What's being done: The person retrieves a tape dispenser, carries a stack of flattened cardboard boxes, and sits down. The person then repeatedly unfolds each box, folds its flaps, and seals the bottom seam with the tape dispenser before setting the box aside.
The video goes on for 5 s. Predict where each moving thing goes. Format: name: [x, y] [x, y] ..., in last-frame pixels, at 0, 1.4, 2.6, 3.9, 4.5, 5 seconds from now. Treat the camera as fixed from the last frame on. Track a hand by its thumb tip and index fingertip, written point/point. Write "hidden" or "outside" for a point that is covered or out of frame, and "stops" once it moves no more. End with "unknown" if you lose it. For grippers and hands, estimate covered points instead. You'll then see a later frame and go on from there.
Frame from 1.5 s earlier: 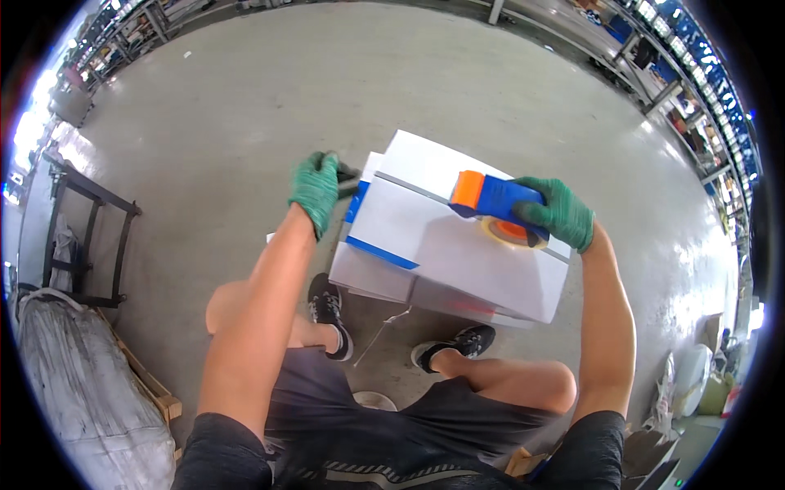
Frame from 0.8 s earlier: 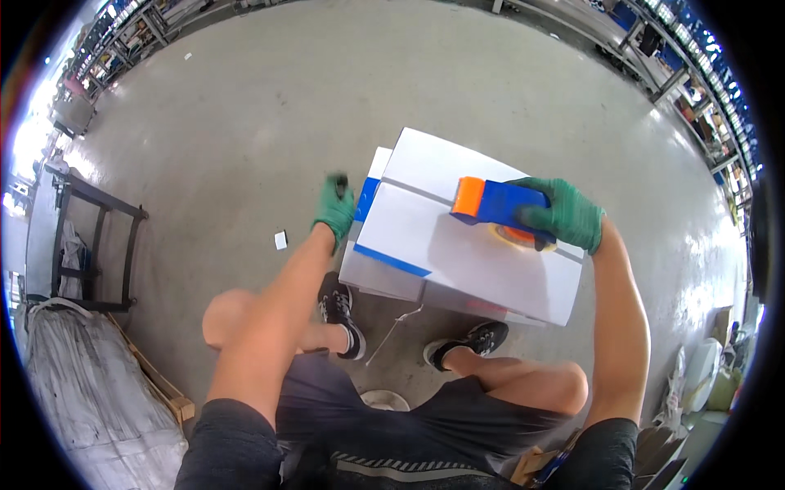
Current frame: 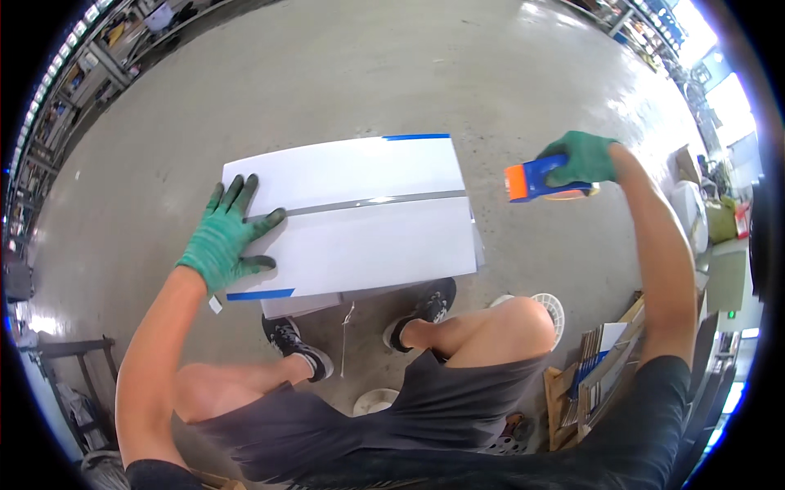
blue and orange tape dispenser: [546, 180] [560, 343] stops
white and blue cardboard box: [350, 214] [355, 207] [310, 231] [149, 246] stops
white and blue cardboard box: [307, 304] [307, 304] [307, 304] [357, 226] [330, 169] [324, 212]
left hand: [263, 265]/[278, 208] [257, 204]/[234, 170] [222, 290]/[222, 283] [234, 264]/[233, 264] [179, 225]/[198, 224] [154, 208]/[159, 207]
right hand: [557, 183]/[548, 163] [560, 274]/[570, 260] [439, 194]/[428, 192] [471, 216]/[480, 212] [513, 155]/[499, 153] [551, 144]/[524, 150]

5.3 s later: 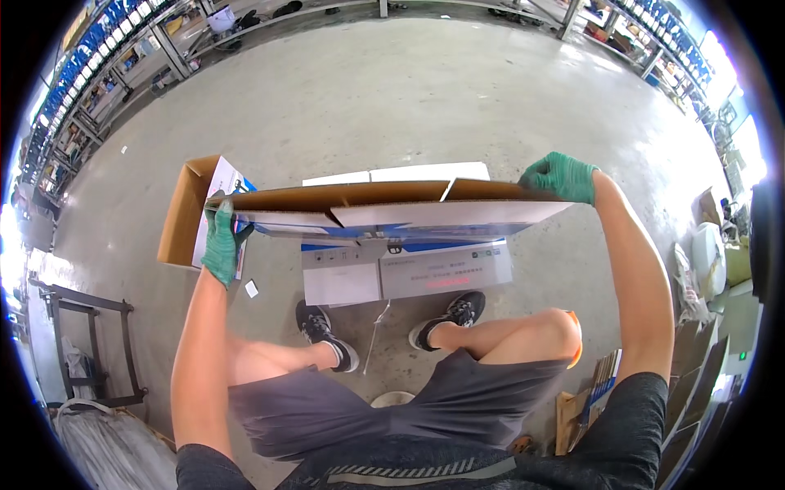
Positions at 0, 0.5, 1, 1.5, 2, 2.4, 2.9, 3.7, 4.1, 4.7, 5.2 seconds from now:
blue and orange tape dispenser: [577, 349] [577, 349] [577, 349] [577, 349] [577, 349] [577, 349] [577, 349] [577, 268] [402, 171] [413, 178] [412, 180]
white and blue cardboard box: [392, 211] [393, 194] [394, 194] [390, 195] [399, 209] [405, 209] [411, 215] [402, 212] [398, 215] [376, 210] [376, 210]
left hand: [224, 199]/[225, 191] [268, 139]/[290, 139] [340, 193]/[300, 156] [327, 216]/[295, 181] [320, 200]/[306, 175] [311, 197]/[309, 179] [308, 206]/[311, 180] [316, 205]/[315, 180] [321, 206]/[320, 181] [363, 181]/[397, 194] [376, 186]/[400, 189]
right hand: [523, 186]/[520, 188] [512, 169]/[513, 163] [475, 267]/[468, 248] [442, 196]/[442, 169] [477, 193]/[473, 183] [481, 188]/[473, 170] [531, 204]/[530, 181] [584, 283]/[589, 265] [442, 156]/[436, 150] [454, 176]/[454, 177] [449, 178]/[451, 177]

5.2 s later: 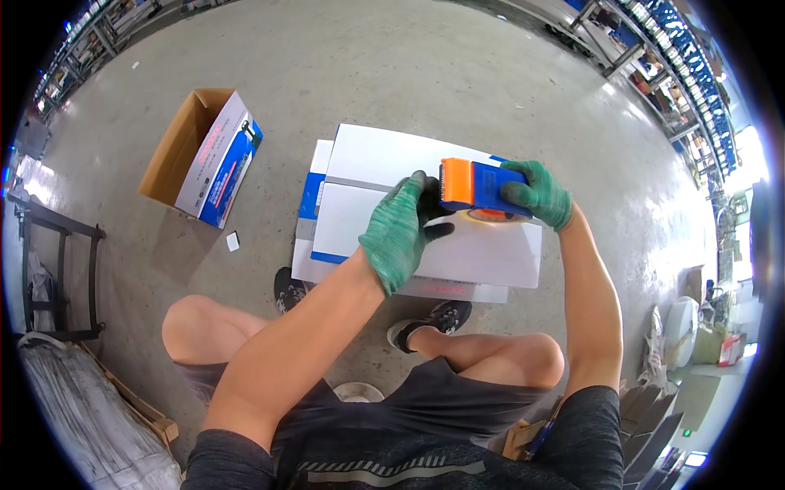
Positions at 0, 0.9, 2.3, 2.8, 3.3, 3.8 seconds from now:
blue and orange tape dispenser: [483, 190] [485, 183] [432, 184] [493, 190] [590, 232] [537, 246]
white and blue cardboard box: [429, 208] [429, 208] [420, 208] [432, 210] [455, 212] [462, 209]
left hand: [420, 174]/[441, 184] [469, 196]/[458, 189] [326, 190]/[324, 197] [367, 232]/[380, 155] [351, 239]/[379, 189] [478, 256]/[504, 220]
right hand: [500, 190]/[496, 188] [504, 175]/[492, 180] [446, 182]/[454, 179] [506, 192]/[498, 175] [589, 236]/[585, 220] [531, 255]/[533, 250]

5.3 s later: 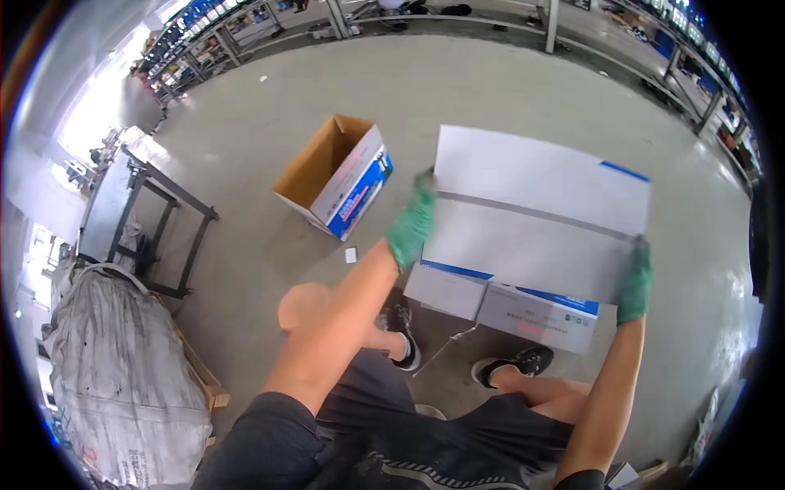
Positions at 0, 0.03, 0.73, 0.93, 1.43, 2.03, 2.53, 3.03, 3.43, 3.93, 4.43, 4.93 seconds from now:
white and blue cardboard box: [534, 214] [533, 211] [377, 175] [355, 188] [349, 175] [362, 169] stops
white and blue cardboard box: [503, 306] [503, 306] [503, 306] [503, 306] [503, 306] [509, 270] [506, 265] [546, 246] [543, 260] [554, 226] [554, 238] [541, 241]
left hand: [435, 182]/[446, 181] [413, 171]/[437, 173] [307, 220]/[310, 218] [312, 237]/[316, 237] [311, 213]/[314, 213] [392, 238]/[390, 241] [418, 227]/[410, 236] [370, 146]/[368, 151] [378, 164]/[382, 162] [419, 122]/[430, 134] [491, 200]/[455, 156] [485, 210]/[460, 158]
right hand: [627, 244]/[625, 239] [633, 245]/[629, 236] [561, 199]/[523, 188] [558, 221]/[523, 220] [533, 274]/[520, 283] [593, 317]/[601, 316] [597, 313]/[602, 322] [682, 268]/[659, 262] [645, 295]/[639, 289] [645, 242]/[644, 238] [628, 252]/[630, 246] [577, 323]/[571, 309]

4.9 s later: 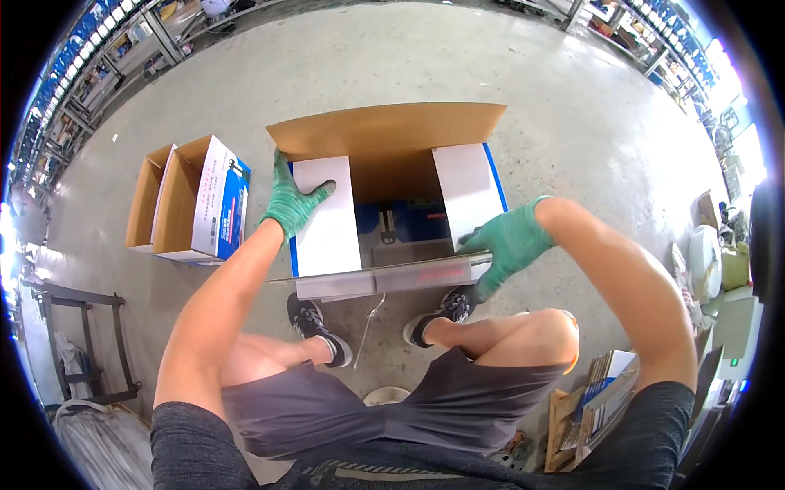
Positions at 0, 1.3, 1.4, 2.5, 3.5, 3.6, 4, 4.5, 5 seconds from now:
blue and orange tape dispenser: hidden hidden hidden [588, 302] [442, 196] [442, 194] [439, 195] [405, 195] [404, 200]
white and blue cardboard box: [392, 196] [402, 218] [402, 218] [411, 220] [379, 223] stops
left hand: [332, 184]/[289, 143] [304, 201]/[303, 179] [304, 203]/[303, 179] [312, 207]/[310, 179] [362, 193]/[402, 214] [369, 188]/[410, 210] [387, 191]/[403, 194] [276, 207]/[289, 213] [326, 231]/[305, 178]
right hand: [468, 269]/[461, 252] [478, 199]/[469, 180] [477, 200]/[468, 181] [583, 311]/[597, 292] [463, 192]/[450, 176] [460, 190]/[450, 175] [459, 192]/[449, 182] [416, 193]/[416, 181] [412, 197]/[405, 185]

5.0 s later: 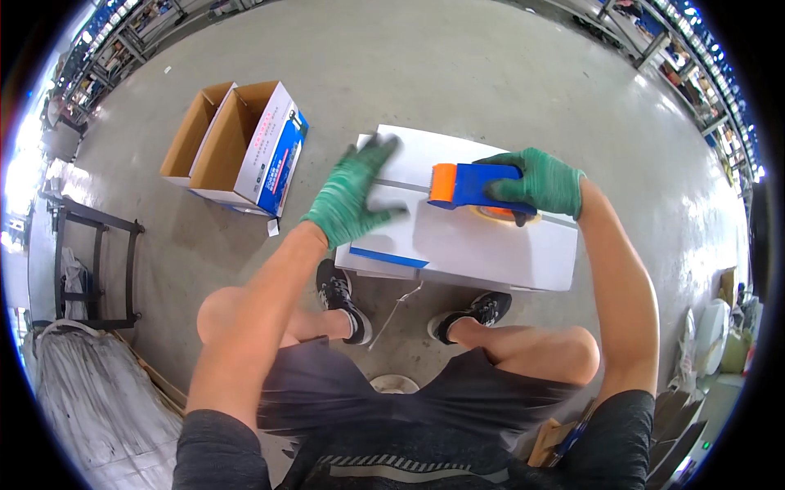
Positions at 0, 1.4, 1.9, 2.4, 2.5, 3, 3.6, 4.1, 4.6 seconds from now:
blue and orange tape dispenser: [478, 190] [579, 272] [579, 356] hidden hidden hidden hidden hidden hidden
white and blue cardboard box: [460, 214] [483, 211] [472, 205] [461, 193] [465, 170] [378, 146] [284, 162] [239, 145] [247, 137]
white and blue cardboard box: [374, 267] [374, 267] [374, 267] [374, 267] [374, 267] [374, 267] [374, 267] [374, 267] [445, 222]
left hand: [382, 202]/[374, 143] [574, 260]/[565, 230] [467, 189]/[485, 163] [376, 153]/[356, 143] [323, 132]/[338, 130] [252, 171]/[271, 183] [253, 208]/[261, 207] [206, 188]/[210, 191] [294, 189]/[294, 191]
right hand: [491, 189]/[480, 176] [581, 279]/[583, 268] [570, 364]/[583, 354] [560, 198]/[563, 197] [581, 196]/[578, 183] [563, 184]/[535, 164] [522, 189]/[488, 190] [486, 208]/[471, 217] [539, 237]/[549, 230]

